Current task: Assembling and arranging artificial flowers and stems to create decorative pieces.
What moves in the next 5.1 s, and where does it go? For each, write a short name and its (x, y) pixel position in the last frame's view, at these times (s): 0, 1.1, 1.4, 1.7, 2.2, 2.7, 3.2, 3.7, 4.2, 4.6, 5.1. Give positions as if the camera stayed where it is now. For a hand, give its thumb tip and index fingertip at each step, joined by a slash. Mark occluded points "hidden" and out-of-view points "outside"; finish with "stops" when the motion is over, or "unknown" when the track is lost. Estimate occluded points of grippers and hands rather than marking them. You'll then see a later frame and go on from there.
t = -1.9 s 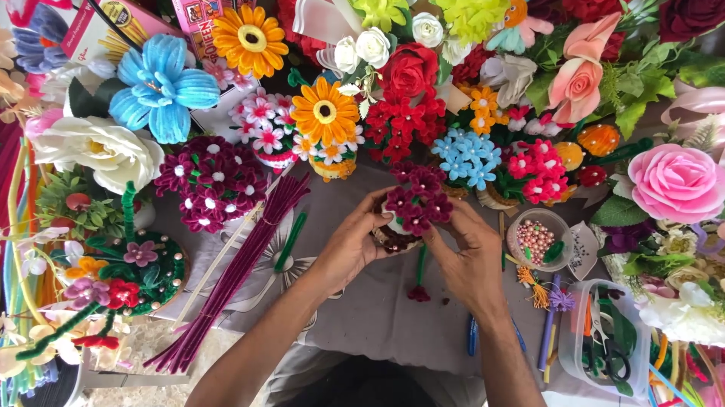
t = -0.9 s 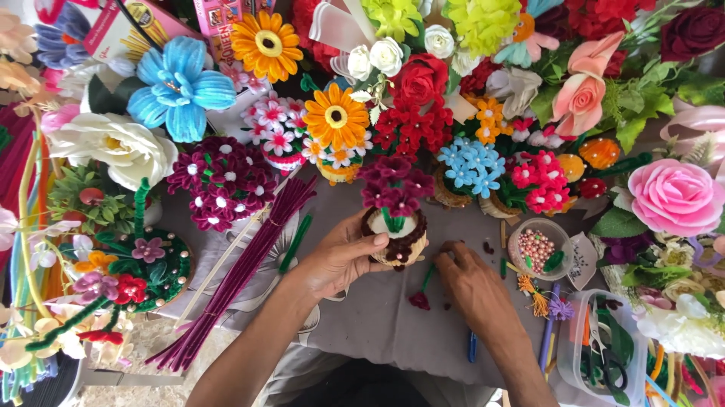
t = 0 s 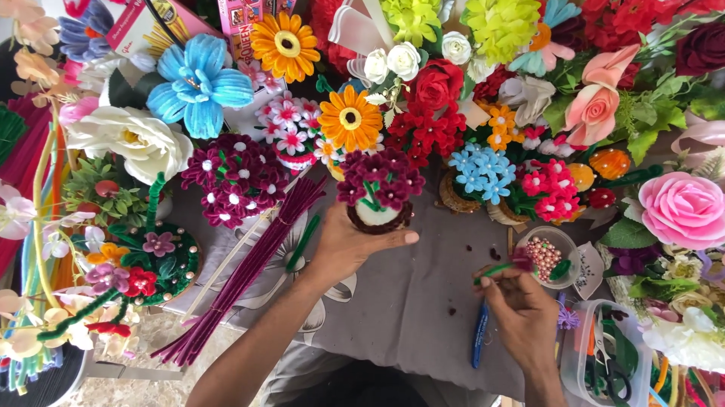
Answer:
small pot of maroon pipe-cleaner flowers: (379, 193) (419, 216) (420, 217) (421, 217) (418, 217) stops
single maroon flower with green stem: (509, 265) (442, 247) (441, 247) (441, 242) (439, 236) (437, 233) (433, 233) (432, 237) (433, 236) (427, 232) (425, 234)
left hand: (414, 238)/(399, 213) (437, 252)/(411, 201) (438, 253)/(411, 202) (438, 253)/(410, 204) (439, 254)/(412, 206) (437, 252)/(412, 205) (436, 255)/(411, 205) (435, 257)/(409, 204) (430, 255)/(407, 204) stops
right hand: (485, 282)/(485, 281) (424, 238)/(424, 242) (424, 240)/(425, 243) (425, 238)/(423, 242) (422, 236)/(421, 244) (421, 234)/(417, 234) (419, 236)/(416, 237) (420, 239)/(423, 246) (421, 236)/(420, 237) (416, 234)/(414, 235) (411, 234)/(407, 234)

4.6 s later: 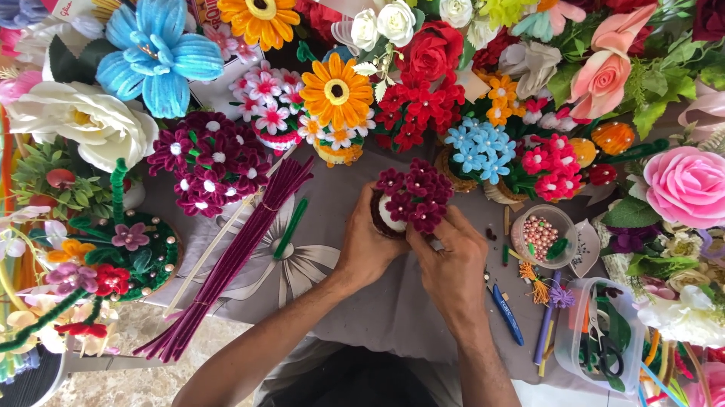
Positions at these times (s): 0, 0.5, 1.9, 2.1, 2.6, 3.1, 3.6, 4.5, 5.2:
small pot of maroon pipe-cleaner flowers: (409, 198) (409, 200) (408, 199) (410, 200) (409, 194) (419, 211) (405, 211) (410, 214) (411, 215)
single maroon flower with green stem: (424, 218) (422, 220) (421, 219) (422, 219) (414, 211) hidden hidden (383, 207) (383, 209)
left hand: (422, 240)/(398, 185) (423, 239)/(400, 186) (424, 240)/(401, 183) (423, 238)/(400, 183) (427, 243)/(400, 180) (414, 267)/(421, 194) (387, 234)/(376, 215) (396, 223)/(399, 227) (392, 224)/(394, 227)
right hand: (411, 220)/(409, 221) (406, 220)/(403, 219) (404, 223)/(406, 226) (406, 224)/(406, 225) (419, 227)/(420, 226) (407, 255)/(415, 210) (391, 248)/(413, 203) (393, 244)/(415, 222) (387, 244)/(414, 204)

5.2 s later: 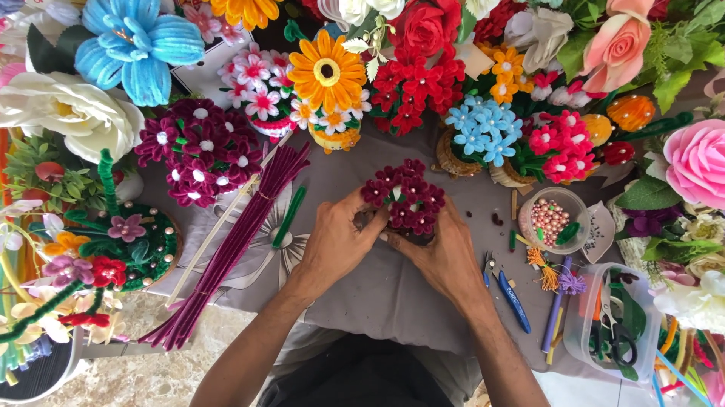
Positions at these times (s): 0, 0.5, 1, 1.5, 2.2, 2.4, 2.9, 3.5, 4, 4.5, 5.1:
single maroon flower with green stem: (377, 194) (379, 197) (385, 197) (387, 208) (388, 200) (383, 204) (380, 205) (375, 206) (325, 206) (368, 257) (384, 266)
left hand: (387, 210)/(390, 212) (385, 204)/(391, 207) (388, 213)/(382, 223) (392, 214)/(382, 229) (391, 212)/(387, 224) (387, 214)/(383, 227) (380, 216)/(382, 220) (377, 217)/(382, 223) (357, 221)/(360, 218) (394, 275)/(399, 271) (411, 278)/(411, 273)
right hand: (383, 230)/(412, 188) (385, 228)/(405, 204) (388, 229)/(408, 206) (388, 229)/(406, 206) (386, 227)/(405, 205) (387, 228)/(405, 208) (382, 228)/(403, 209) (384, 228)/(404, 209) (375, 234)/(410, 199) (403, 288)/(412, 274) (429, 295)/(432, 282)

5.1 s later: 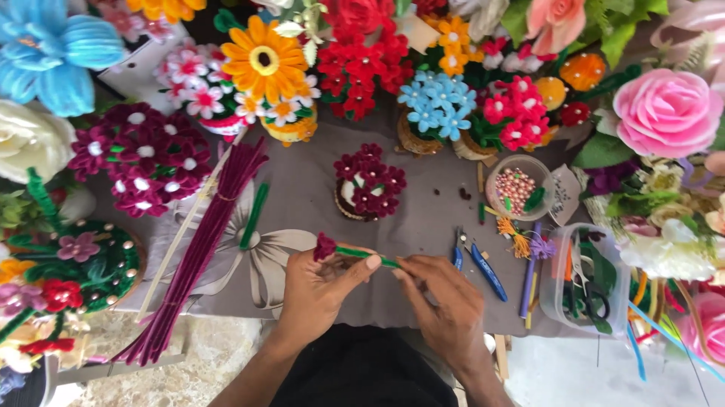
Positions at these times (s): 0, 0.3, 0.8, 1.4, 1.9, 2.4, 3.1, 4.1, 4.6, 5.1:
single maroon flower with green stem: (349, 252) (381, 258) (419, 246) (431, 233) (436, 236) (434, 237) (396, 285) (299, 233) (259, 227) (309, 197)
blue-handled wire cutters: (472, 261) (472, 261) (484, 280) (479, 274) (484, 273) (486, 274) (495, 256) (431, 262) stops
left hand: (376, 261)/(377, 257) (407, 264)/(409, 262) (445, 248)/(448, 250) (454, 235)/(455, 234) (459, 239)/(462, 238) (456, 240)/(459, 237) (424, 290)/(425, 286) (330, 251)/(337, 241) (290, 237)/(296, 231) (330, 204)/(330, 198)
right hand: (396, 276)/(398, 263) (438, 285)/(493, 258) (476, 297)/(480, 269) (479, 294)/(468, 272) (480, 285)/(468, 281) (479, 283)/(467, 285) (473, 263)/(507, 251) (348, 277)/(377, 226) (641, 261)/(623, 253) (391, 231)/(399, 216)

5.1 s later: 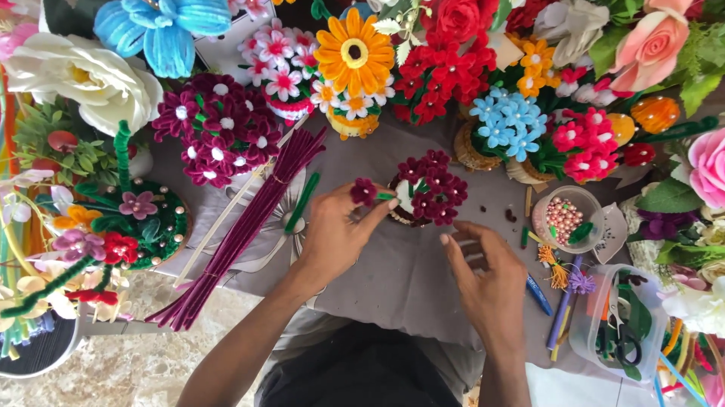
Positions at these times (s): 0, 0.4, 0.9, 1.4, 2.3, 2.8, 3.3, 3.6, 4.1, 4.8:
single maroon flower with green stem: (372, 194) (387, 190) (391, 189) (395, 189) (396, 189) (395, 198) (400, 191) stops
left hand: (392, 204)/(392, 199) (405, 199)/(395, 213) (400, 195)/(395, 210) (403, 198)/(399, 205) (404, 199)/(402, 210) (405, 202)/(398, 212) (407, 201)/(405, 209) stops
right hand: (445, 241)/(453, 228) (441, 229)/(447, 225) (441, 225)/(447, 218) (426, 228)/(452, 203) (406, 224)/(435, 193) stops

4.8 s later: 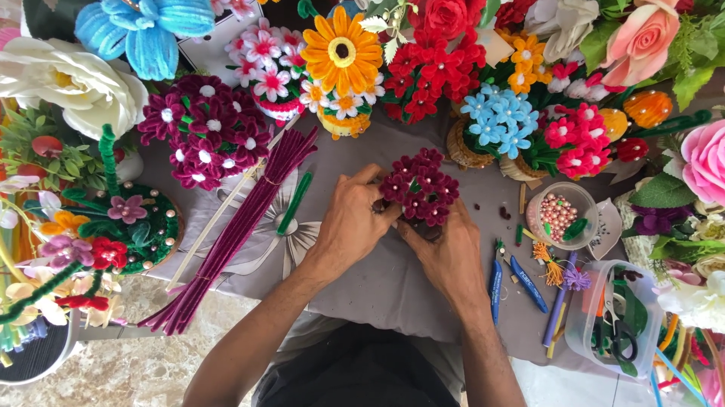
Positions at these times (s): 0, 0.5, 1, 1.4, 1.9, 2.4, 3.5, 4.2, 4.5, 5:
small pot of maroon pipe-cleaner flowers: (421, 189) (421, 189) (421, 189) (421, 189) (422, 190) (420, 190) (395, 197) (423, 209) (429, 200) (426, 190)
left hand: (399, 203)/(397, 213) (398, 203)/(395, 218) (402, 202)/(398, 213) (400, 204)/(399, 210) (399, 203)/(397, 208) (395, 207)/(392, 192) (376, 247)/(367, 234) (389, 247)/(422, 171) (407, 239)/(427, 167) (416, 233)/(415, 161)
right hand: (402, 222)/(427, 190) (401, 223)/(427, 191) (402, 223)/(427, 189) (402, 222)/(427, 192) (401, 220)/(426, 193) (397, 219)/(425, 192) (400, 256)/(441, 197) (405, 243)/(430, 198) (416, 228)/(430, 188) (421, 209)/(422, 193)

